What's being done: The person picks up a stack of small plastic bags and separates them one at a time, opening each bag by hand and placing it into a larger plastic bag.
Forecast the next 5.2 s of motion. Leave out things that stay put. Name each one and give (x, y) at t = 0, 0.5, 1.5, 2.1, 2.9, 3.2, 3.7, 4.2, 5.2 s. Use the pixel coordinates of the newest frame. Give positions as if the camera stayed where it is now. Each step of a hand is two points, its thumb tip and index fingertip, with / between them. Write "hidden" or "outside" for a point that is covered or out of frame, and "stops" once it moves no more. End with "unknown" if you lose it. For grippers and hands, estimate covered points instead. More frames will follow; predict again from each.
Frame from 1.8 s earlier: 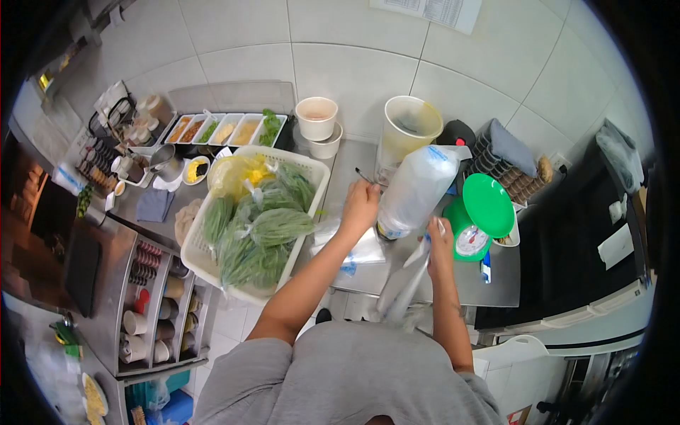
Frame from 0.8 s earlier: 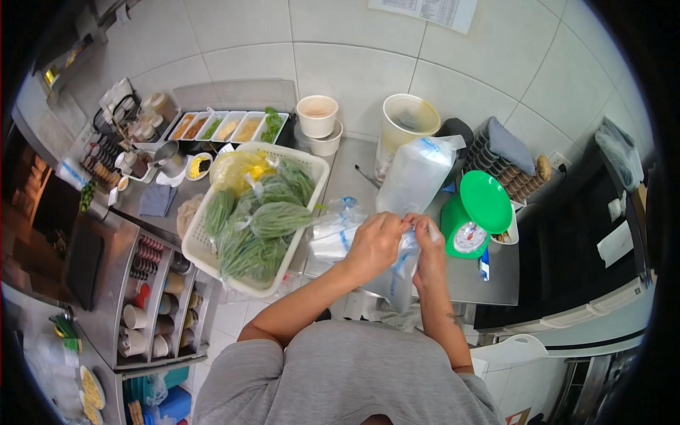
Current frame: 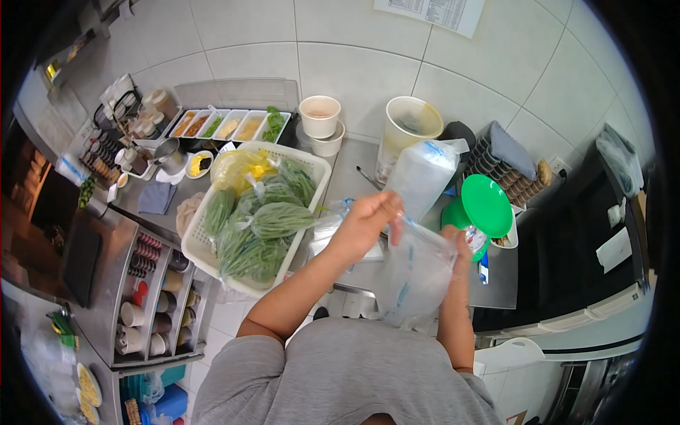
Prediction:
bunch of clear plastic bags: (409, 289) (416, 260) (385, 283) (400, 300) (395, 262) (397, 276) (397, 273) (389, 283) (414, 224)
clear plastic bag: (418, 266) (423, 183) (425, 175) (425, 175) hidden hidden hidden hidden hidden
clear plastic bag: hidden hidden hidden (412, 269) (421, 183) (425, 173) (425, 173) (425, 173) hidden
left hand: (406, 209)/(401, 222) (389, 172)/(388, 179) (397, 229)/(390, 232) (392, 201)/(390, 212) (382, 182)/(382, 185) (404, 230)/(400, 224) (401, 239)/(395, 242) (400, 228)/(393, 230) (426, 127)/(422, 141)
right hand: (455, 237)/(443, 231) (433, 187)/(428, 184) (413, 229)/(411, 227) (432, 239)/(427, 237) (426, 203)/(421, 200) (436, 223)/(427, 225) (425, 230)/(423, 221) (411, 231)/(410, 229) (473, 151)/(462, 140)

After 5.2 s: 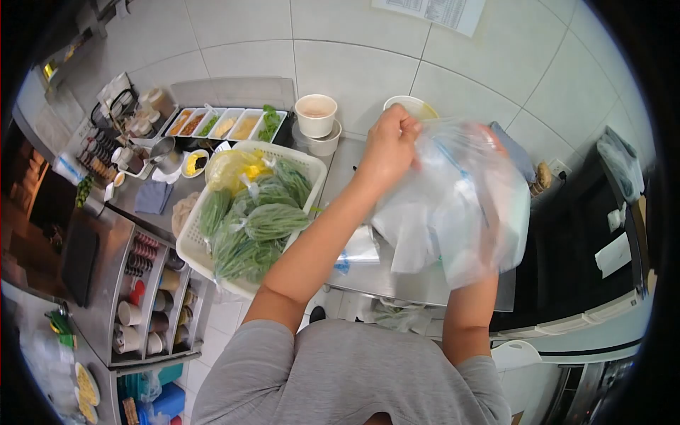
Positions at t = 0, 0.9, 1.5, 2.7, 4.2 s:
bunch of clear plastic bags: (409, 228) (395, 277) (380, 270) (384, 296) (393, 284)
clear plastic bag: (467, 197) (423, 195) (422, 190) (426, 188) hidden
left hand: (423, 129)/(419, 143) (397, 190)/(404, 187) (383, 187)/(381, 188) (401, 236)/(392, 238) (413, 255)/(407, 246)
right hand: (472, 154)/(460, 142) (424, 211)/(420, 201) (422, 214)/(418, 211) (415, 245)/(413, 238) (439, 235)/(425, 229)

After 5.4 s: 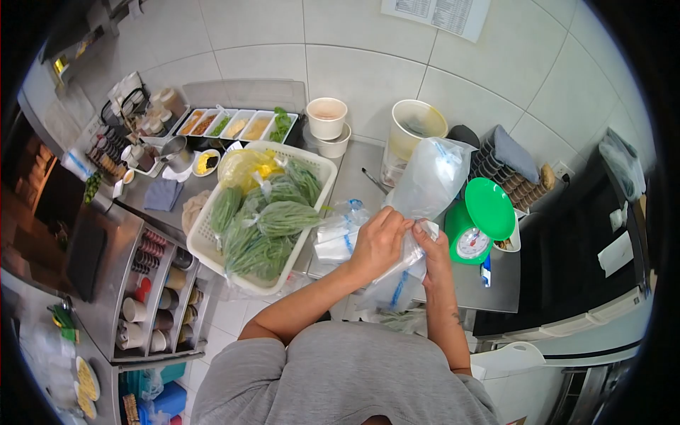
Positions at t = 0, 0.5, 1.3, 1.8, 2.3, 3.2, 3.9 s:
bunch of clear plastic bags: (395, 278) (401, 294) (404, 261) (410, 271) (376, 281) (386, 286) (418, 255)
clear plastic bag: hidden (421, 268) (431, 188) (431, 181) (431, 181) (431, 181) hidden
left hand: (405, 224)/(400, 228) (425, 199)/(418, 218) (395, 187)/(395, 190) (196, 156)/(195, 154) (193, 198)/(191, 188) (388, 226)/(385, 230) (415, 162)/(411, 167)
right hand: (418, 227)/(414, 222) (458, 222)/(446, 219) (431, 203)/(430, 200) (444, 227)/(445, 220) (400, 252)/(396, 227) (414, 236)/(409, 227) (458, 180)/(451, 177)

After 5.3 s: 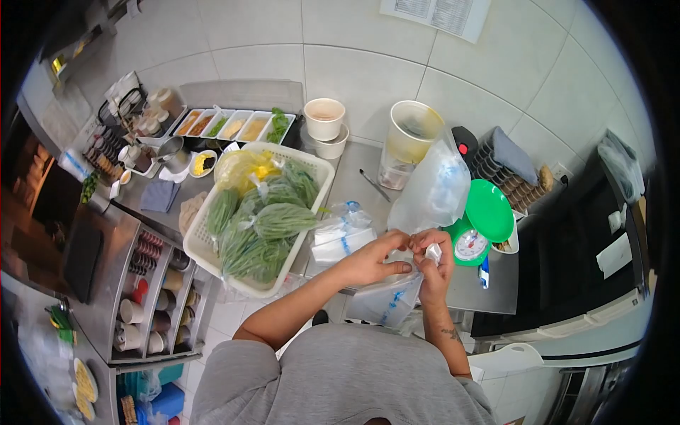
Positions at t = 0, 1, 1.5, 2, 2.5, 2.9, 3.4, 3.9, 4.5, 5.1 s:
bunch of clear plastic bags: (387, 295) (381, 288) (412, 285) (418, 280) (414, 283) (401, 285) (340, 313) (324, 321) (384, 293) (432, 289)
clear plastic bag: hidden (387, 264) (444, 237) (429, 226) (432, 205) (431, 194) (431, 194) (431, 194) (431, 194) hidden
left hand: (410, 263)/(408, 252) (383, 215)/(382, 224) (438, 153)/(435, 155) (427, 153)/(425, 154) (401, 201)/(400, 204) (389, 204)/(385, 204) (356, 271)/(348, 253) (332, 275)/(324, 273) (394, 223)/(388, 231) (423, 162)/(420, 170)
right hand: (417, 259)/(423, 244) (420, 241)/(408, 234) (488, 186)/(480, 182) (463, 192)/(457, 182) (433, 218)/(435, 210) (441, 238)/(441, 236) (366, 262)/(352, 245) (343, 267)/(330, 245) (415, 240)/(408, 222) (469, 193)/(465, 183)

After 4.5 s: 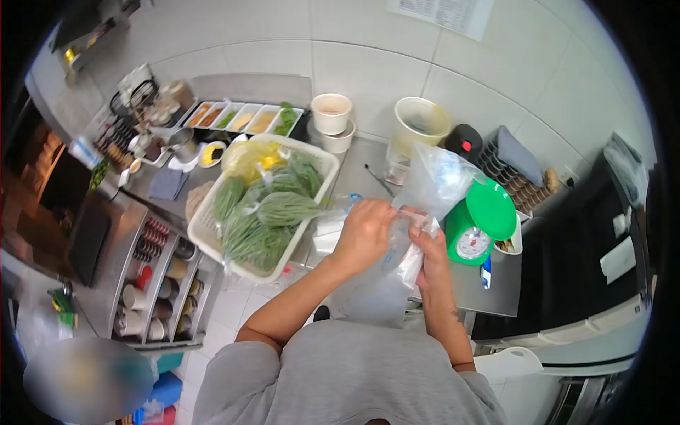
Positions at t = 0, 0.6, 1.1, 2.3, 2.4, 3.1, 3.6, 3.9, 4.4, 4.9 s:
bunch of clear plastic bags: (380, 282) (429, 280) (383, 268) (376, 275) (386, 284) (420, 257) (394, 276) (386, 268) (391, 254) (441, 218)
clear plastic bag: hidden (451, 219) (429, 182) (429, 172) (429, 172) hidden hidden hidden hidden hidden
clear plastic bag: hidden hidden hidden hidden (397, 258) (430, 189) (429, 173) (429, 173) (429, 173) hidden
left hand: (392, 212)/(386, 220) (424, 154)/(421, 162) (390, 181)/(387, 178) (382, 207)/(386, 217) (376, 198)/(386, 211) (396, 182)/(394, 186) (416, 236)/(414, 229) (392, 220)/(387, 225) (390, 205)/(393, 217) (431, 142)/(426, 145)
right hand: (412, 229)/(406, 212) (470, 186)/(466, 177) (436, 226)/(436, 225) (412, 242)/(408, 229) (438, 236)/(430, 227) (430, 202)/(429, 199) (425, 247)/(437, 234) (416, 233)/(424, 205) (423, 241)/(420, 232) (485, 165)/(484, 159)

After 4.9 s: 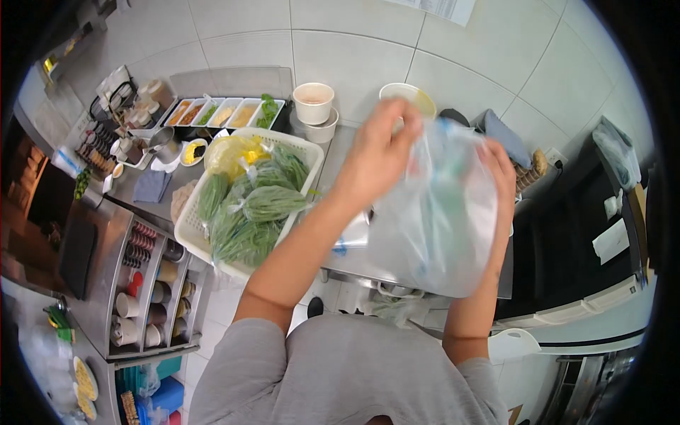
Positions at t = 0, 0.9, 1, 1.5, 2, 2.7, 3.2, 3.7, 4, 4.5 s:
bunch of clear plastic bags: (436, 207) (417, 145) (417, 145) (417, 145) (417, 145) (417, 145) hidden hidden hidden hidden
bunch of clear plastic bags: (351, 234) (347, 229) (348, 227) (349, 209) (369, 220) (395, 260) (420, 226) (400, 245) (394, 241) (381, 262)
clear plastic bag: hidden hidden hidden hidden hidden (410, 229) (440, 180) (411, 164) (406, 151) (406, 151)
left hand: (421, 129)/(415, 131) (329, 219)/(334, 214) (339, 212)/(342, 208) (339, 162)/(332, 164) (364, 170)/(357, 175) (383, 154)/(396, 169) (400, 120)/(404, 129) (381, 164)/(383, 150) (374, 190)/(370, 177) (398, 212)/(394, 207)
right hand: (477, 151)/(475, 144) (415, 197)/(422, 190) (389, 215)/(399, 199) (353, 177)/(354, 164) (370, 167)/(368, 167) (435, 208)/(412, 212) (449, 154)/(439, 143) (417, 179)/(415, 185) (425, 201)/(423, 199) (403, 236)/(402, 218)

